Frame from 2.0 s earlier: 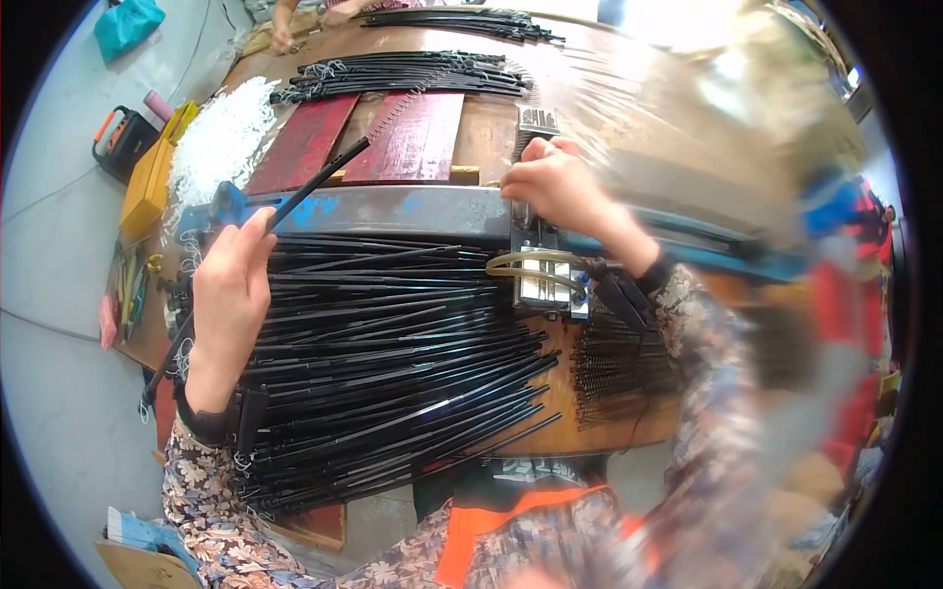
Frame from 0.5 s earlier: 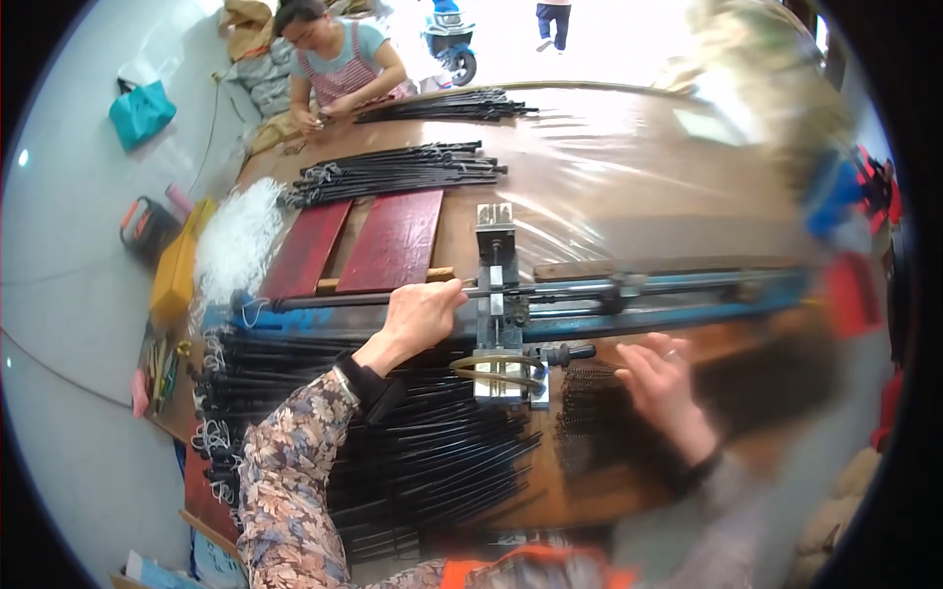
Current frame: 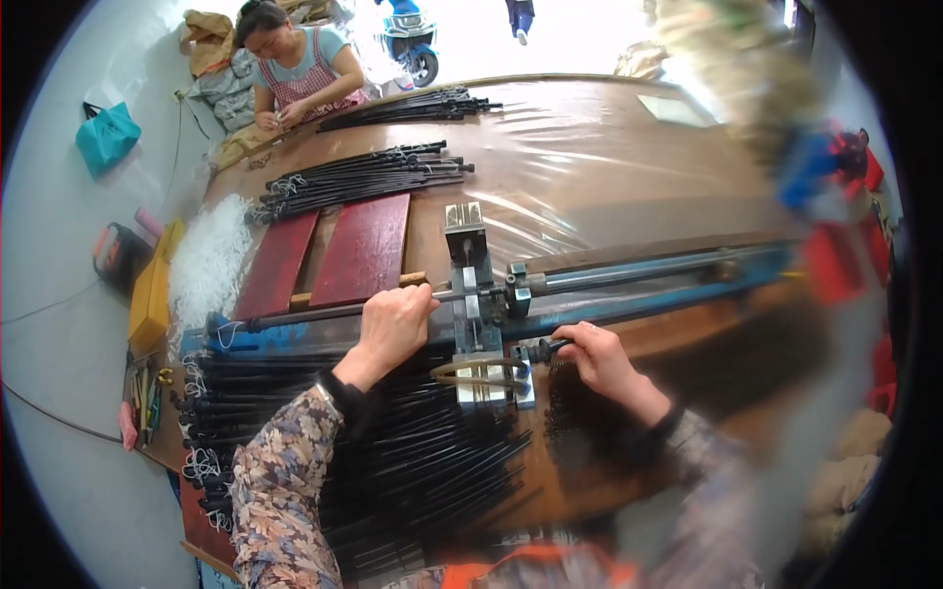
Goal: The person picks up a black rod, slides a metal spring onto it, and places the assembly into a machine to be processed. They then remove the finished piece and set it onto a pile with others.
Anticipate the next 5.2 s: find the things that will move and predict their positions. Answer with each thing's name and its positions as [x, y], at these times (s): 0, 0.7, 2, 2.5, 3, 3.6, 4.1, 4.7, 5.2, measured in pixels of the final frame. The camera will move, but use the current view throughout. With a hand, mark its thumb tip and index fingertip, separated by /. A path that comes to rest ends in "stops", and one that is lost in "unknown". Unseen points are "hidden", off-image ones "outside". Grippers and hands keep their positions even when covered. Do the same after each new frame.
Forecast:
black rod with white cord: hidden hidden [434, 458] [448, 465] [523, 341] [519, 327] [506, 354] [526, 381] [468, 366]
long metal spring: hidden hidden [645, 410] [656, 422] [712, 365] [705, 358] [679, 347] [685, 378] [655, 364]
left hand: [437, 304]/[423, 309] [418, 442]/[409, 439] [462, 460]/[474, 445] [475, 472]/[494, 453] [547, 354]/[563, 342] [551, 348]/[573, 335] [537, 371]/[567, 355] [544, 397]/[576, 376] [478, 376]/[508, 352]
right hand: [563, 362]/[560, 343] [564, 384]/[556, 378] [564, 443]/[568, 435] [568, 451]/[562, 427] [655, 364]/[673, 323] [681, 356]/[702, 328] [705, 320]/[698, 319] [735, 309]/[736, 307] [622, 365]/[620, 352]

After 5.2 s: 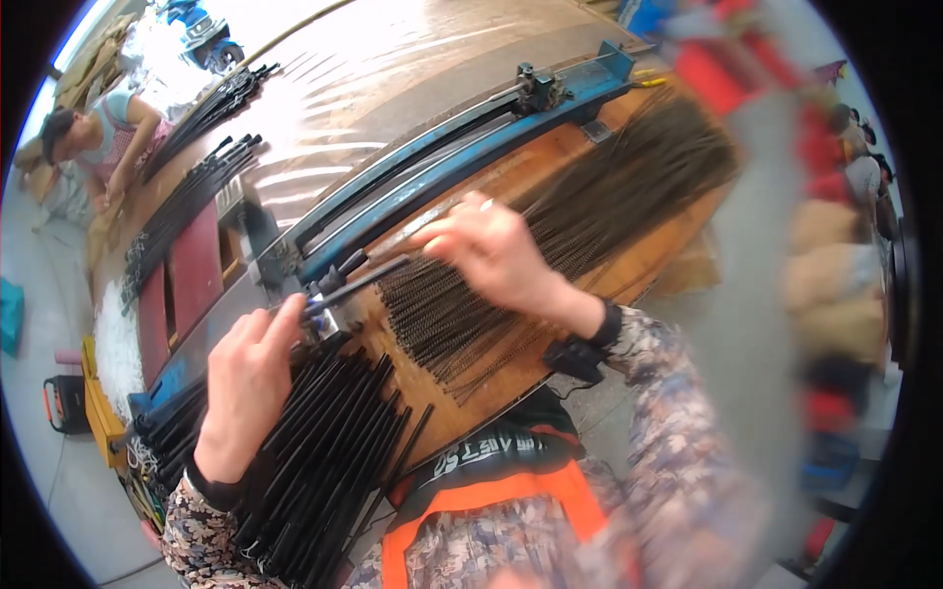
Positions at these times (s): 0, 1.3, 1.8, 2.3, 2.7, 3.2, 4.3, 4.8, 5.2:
black rod with white cord: [265, 333] [140, 414] [198, 326] [203, 318] [196, 324] [212, 289] hidden hidden hidden
black rod with white cord: hidden hidden hidden hidden hidden hidden [375, 503] [395, 483] [393, 495]
long metal spring: [479, 228] [193, 226] hidden hidden hidden hidden hidden hidden hidden
metal sliding carriage of machine: [539, 88] hidden [513, 121] [478, 134] [641, 209] stops
left hand: [285, 337]/[294, 300] [155, 383]/[147, 362] [266, 264]/[263, 263] [281, 259]/[274, 260] [261, 267]/[255, 274] [239, 257]/[239, 258] [426, 442]/[421, 435] [452, 421]/[445, 416] [455, 429]/[451, 426]
right hand: [432, 248]/[428, 235] [340, 189]/[338, 190] [511, 108]/[510, 105] [495, 132]/[473, 121] [453, 238]/[428, 220] [407, 244]/[396, 230] [466, 358]/[453, 351] [492, 331]/[487, 323] [516, 321]/[509, 306]

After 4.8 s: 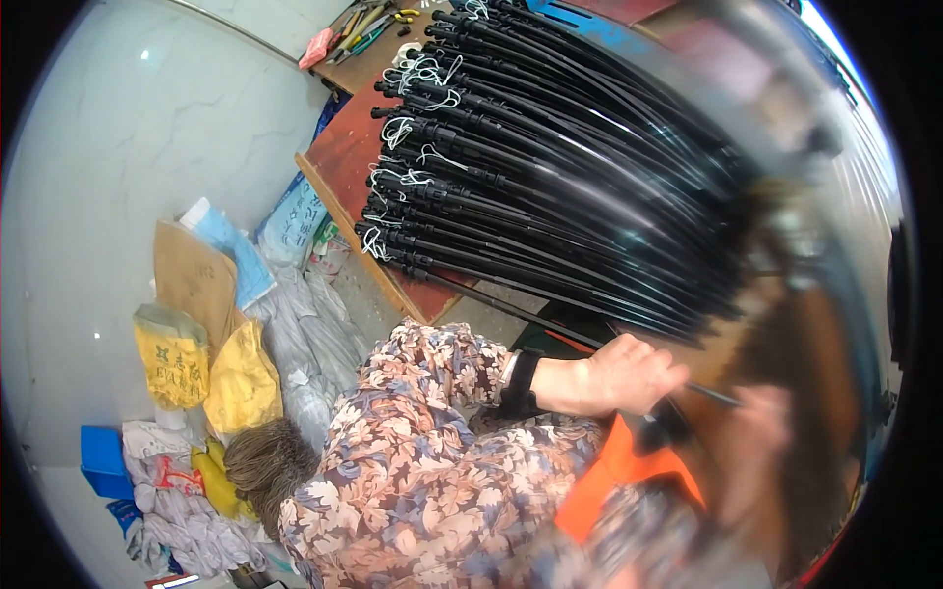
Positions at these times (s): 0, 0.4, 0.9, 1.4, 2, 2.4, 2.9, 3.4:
black rod with white cord: [567, 333] [559, 337] [698, 280] [736, 254] [711, 275] [710, 329] [720, 248] [597, 214]
long metal spring: hidden hidden [784, 462] [759, 413] [760, 417] [747, 458] [876, 414] [888, 321]
left hand: [657, 384]/[661, 377] [660, 394]/[660, 388] [714, 322]/[735, 327] [720, 287]/[752, 312] [699, 274]/[742, 295] [702, 317]/[740, 340] [710, 253]/[748, 243] [620, 225]/[650, 208]
right hand: [740, 406]/[739, 396] [741, 420]/[747, 409] [738, 388]/[784, 368] [751, 405]/[785, 405] [741, 375]/[778, 359] [738, 410]/[776, 399] [789, 362]/[786, 347] [790, 344]/[789, 332]

